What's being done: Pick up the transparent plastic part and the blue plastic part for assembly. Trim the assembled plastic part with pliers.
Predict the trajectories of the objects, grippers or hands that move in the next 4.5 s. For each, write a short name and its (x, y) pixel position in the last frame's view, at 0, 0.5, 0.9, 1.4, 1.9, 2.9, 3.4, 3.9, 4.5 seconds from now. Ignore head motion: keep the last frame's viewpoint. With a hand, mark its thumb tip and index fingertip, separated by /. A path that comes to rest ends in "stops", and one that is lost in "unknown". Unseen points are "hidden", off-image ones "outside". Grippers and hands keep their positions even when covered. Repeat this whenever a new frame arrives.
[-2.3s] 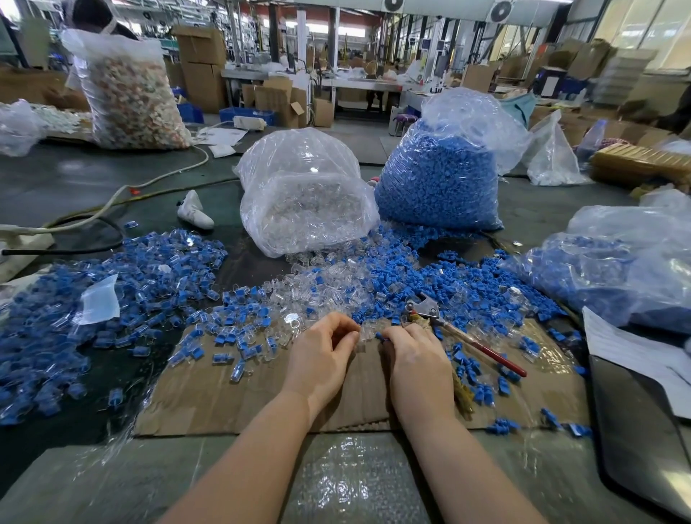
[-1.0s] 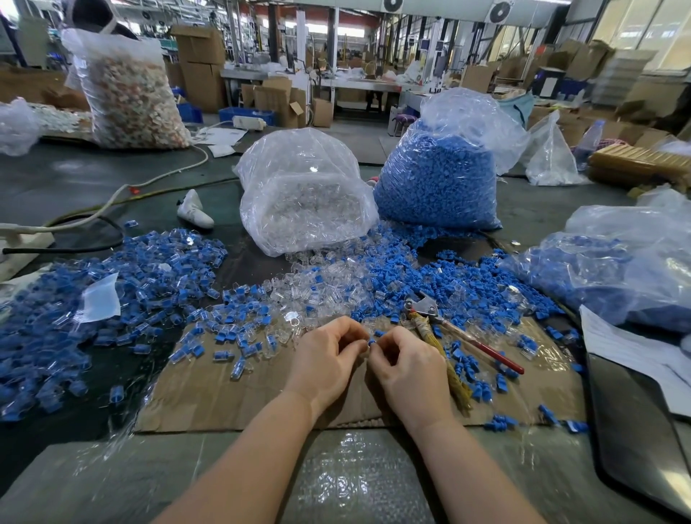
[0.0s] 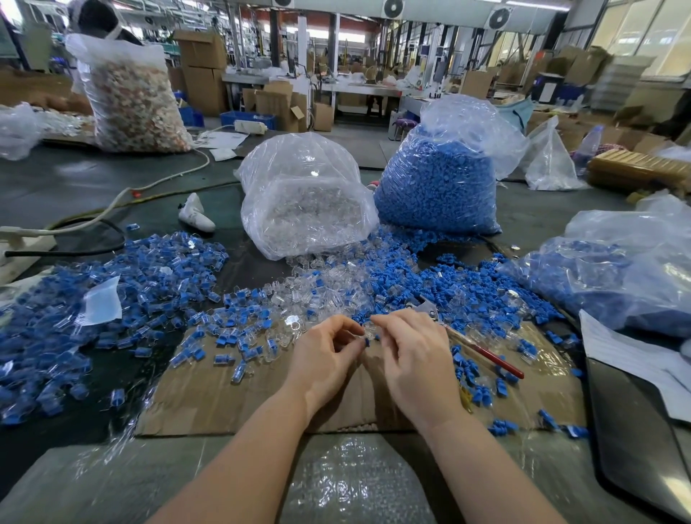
pliers with red and yellow handles: (462, 340) (426, 325) (425, 326) (413, 323) (377, 323) (383, 333) (418, 316) (444, 320) (460, 338)
transparent plastic part: (366, 337) (361, 336) (360, 331) (355, 325) (345, 303) (348, 308) hidden hidden hidden
blue plastic part: (368, 340) (365, 339) (363, 333) (359, 325) (348, 302) (350, 308) hidden hidden hidden
left hand: (366, 339)/(367, 334) (361, 337)/(364, 331) (360, 332)/(362, 327) (354, 326)/(356, 320) (341, 307)/(342, 302) (342, 312)/(344, 304) (297, 294)/(298, 289) (303, 305)/(307, 288) (368, 340)/(373, 324)
right hand: (382, 329)/(373, 319) (424, 333)/(444, 322) (427, 341)/(451, 332) (421, 342)/(440, 325) (385, 335)/(389, 348) (393, 354)/(386, 361) (404, 336)/(423, 334) (431, 325)/(464, 302) (386, 329)/(378, 323)

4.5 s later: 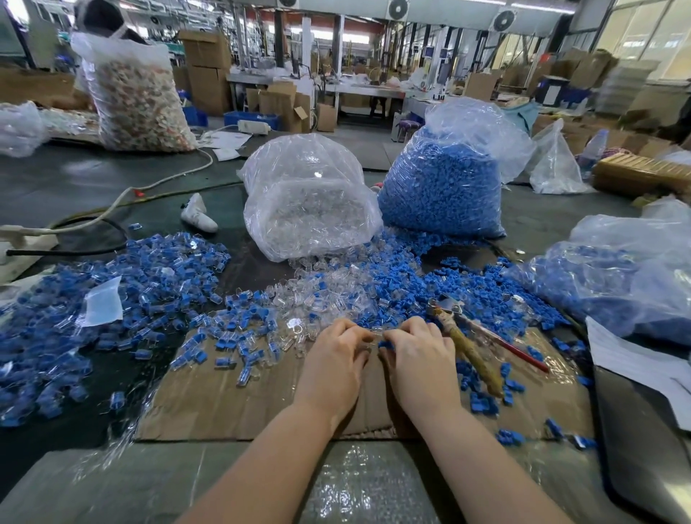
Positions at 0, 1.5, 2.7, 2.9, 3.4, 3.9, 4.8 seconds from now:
pliers with red and yellow handles: (464, 339) (464, 339) (464, 339) (464, 339) (464, 339) (464, 339) (451, 324)
blue plastic part: (383, 344) (379, 349) (374, 342) (369, 344) (367, 351) stops
left hand: (371, 345)/(376, 329) (356, 344)/(366, 336) (357, 340)/(364, 333) (356, 339)/(362, 331) (359, 346)/(367, 338) (358, 343)/(366, 335) (360, 349)/(365, 340)
right hand: (389, 334)/(381, 327) (390, 350)/(377, 337) (380, 342)/(382, 348) (371, 347)/(379, 356) (366, 354)/(377, 364) (362, 357)/(365, 339) (451, 329)/(494, 313)

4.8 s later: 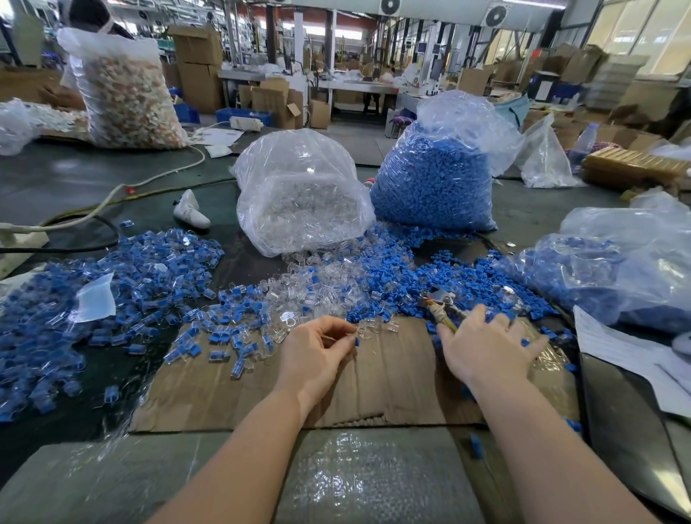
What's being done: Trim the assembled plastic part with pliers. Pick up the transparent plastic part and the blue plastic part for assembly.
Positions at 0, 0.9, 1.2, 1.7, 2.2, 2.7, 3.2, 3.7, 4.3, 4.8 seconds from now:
pliers with red and yellow handles: (443, 314) (372, 325) (377, 329) (376, 326) (374, 330) (375, 324) (435, 317) (432, 315) (449, 333) (449, 333)
transparent plastic part: (354, 338) (338, 306) (336, 304) (336, 304) (336, 306) (328, 301) hidden hidden hidden hidden
blue plastic part: (356, 341) (340, 306) (339, 304) (339, 304) (339, 306) (332, 301) hidden hidden hidden hidden
left hand: (353, 340)/(358, 331) (333, 307)/(334, 299) (330, 303)/(331, 296) (332, 305)/(331, 297) (332, 308)/(332, 299) (324, 301)/(320, 296) (227, 306)/(242, 293) (345, 322)/(351, 312) (352, 330)/(357, 316) (355, 333)/(357, 312)
right hand: (443, 320)/(485, 303) (373, 332)/(385, 350) (387, 365)/(377, 355) (392, 360)/(379, 355) (392, 364)/(375, 355) (381, 362)/(367, 346) (424, 329)/(451, 309) (421, 324)/(443, 300) (391, 317)/(381, 299) (355, 328)/(357, 317)

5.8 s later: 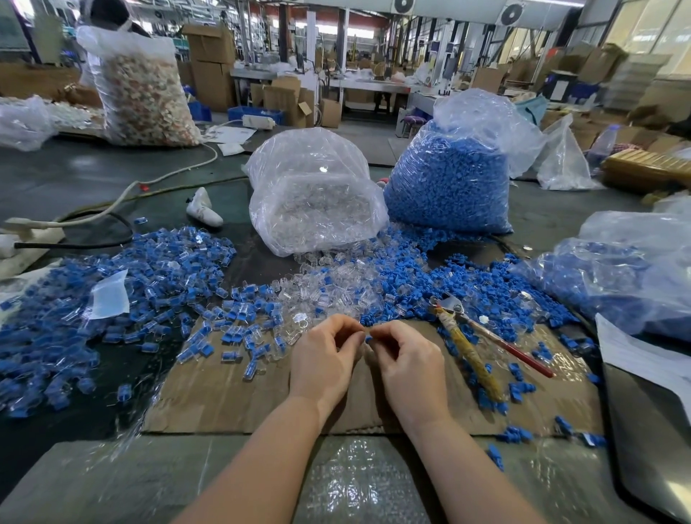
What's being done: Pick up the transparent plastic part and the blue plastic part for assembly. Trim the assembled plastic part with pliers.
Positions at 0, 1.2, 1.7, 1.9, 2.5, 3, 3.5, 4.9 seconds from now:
pliers with red and yellow handles: (466, 341) (437, 318) (397, 335) (401, 339) (397, 342) (400, 344) (457, 316) (500, 336)
transparent plastic part: (364, 336) (354, 330) (351, 312) (353, 310) (351, 311) (350, 307) hidden hidden
blue plastic part: (368, 339) (356, 334) (353, 310) (356, 310) (354, 311) (353, 305) hidden hidden
left hand: (364, 331)/(370, 329) (354, 327)/(355, 316) (348, 318)/(347, 307) (350, 317)/(347, 308) (348, 317)/(346, 307) (348, 315)/(346, 304) (256, 302)/(267, 294) (367, 334)/(375, 316)
right hand: (372, 339)/(365, 334) (433, 327)/(453, 327) (397, 352)/(396, 367) (405, 378)/(396, 373) (408, 380)/(388, 367) (404, 374)/(387, 371) (447, 337)/(466, 305) (432, 316)/(424, 312)

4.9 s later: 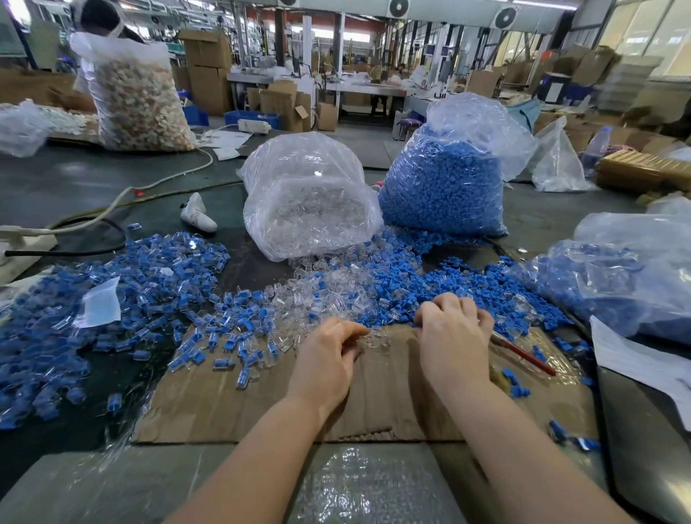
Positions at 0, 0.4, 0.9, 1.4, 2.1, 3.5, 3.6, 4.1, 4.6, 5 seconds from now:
pliers with red and yellow handles: (503, 345) (503, 345) (503, 345) (503, 345) (503, 345) (462, 327) (461, 326) (396, 331) (375, 343) (380, 341)
transparent plastic part: (369, 338) (367, 338) (365, 342) (362, 342) (368, 339) (364, 340) (365, 339) (345, 318) (340, 312) (342, 311)
blue plastic part: hidden hidden (382, 336) (370, 343) (369, 344) (367, 342) (368, 342) (347, 322) (342, 311) (344, 309)
left hand: (360, 340)/(368, 321) (354, 341)/(365, 330) (364, 346)/(367, 336) (362, 338)/(369, 337) (362, 339)/(371, 336) (363, 340)/(365, 337) (362, 339)/(364, 335) (344, 313)/(345, 312) (336, 311)/(338, 311) (337, 311)/(340, 309)
right hand: (425, 320)/(417, 317) (391, 335)/(383, 326) (391, 339)/(387, 337) (374, 346)/(379, 354) (369, 351)/(367, 332) (463, 343)/(495, 330) (463, 343)/(491, 337) (394, 347)/(401, 364) (391, 382)/(378, 374) (399, 382)/(379, 369)

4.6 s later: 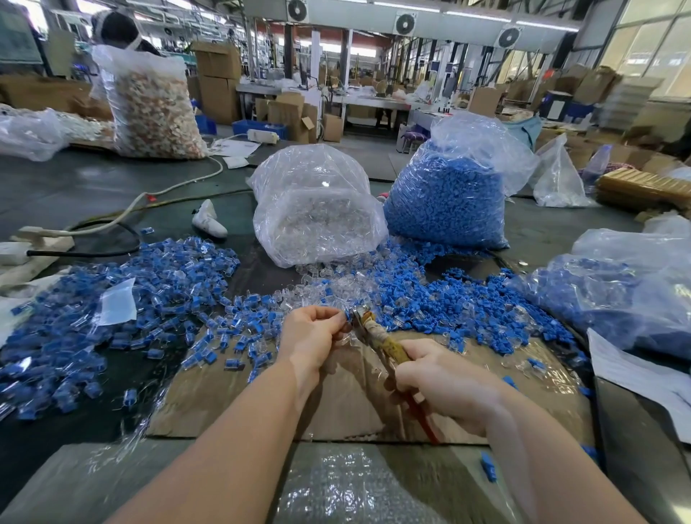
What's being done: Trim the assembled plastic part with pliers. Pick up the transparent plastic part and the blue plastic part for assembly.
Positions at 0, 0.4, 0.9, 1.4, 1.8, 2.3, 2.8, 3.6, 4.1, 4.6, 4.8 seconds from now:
pliers with red and yellow handles: (385, 344) (388, 342) (390, 347) (399, 342) (450, 337) (447, 324) (471, 349) stops
transparent plastic part: hidden hidden hidden hidden hidden hidden (383, 348) (373, 343) (369, 344) (379, 354) (379, 348)
blue plastic part: hidden hidden hidden hidden hidden hidden (398, 340) (386, 342) (379, 348) stops
left hand: (343, 317)/(345, 316) (344, 316)/(347, 314) (348, 318)/(350, 315) (330, 306)/(333, 307) (278, 309)/(285, 299) (400, 377)/(381, 365) (383, 346)/(385, 345) (368, 343)/(376, 340) (365, 339)/(373, 337) (374, 350)/(384, 349) (371, 346)/(382, 342)
right hand: (396, 386)/(384, 377) (403, 385)/(384, 373) (404, 380)/(388, 379) (401, 383)/(390, 345) (437, 347)/(465, 322) (427, 339)/(445, 324) (396, 335)/(399, 336) (390, 345)/(392, 351) (385, 351)/(387, 358) (379, 352)/(383, 361) (375, 357)/(380, 345)

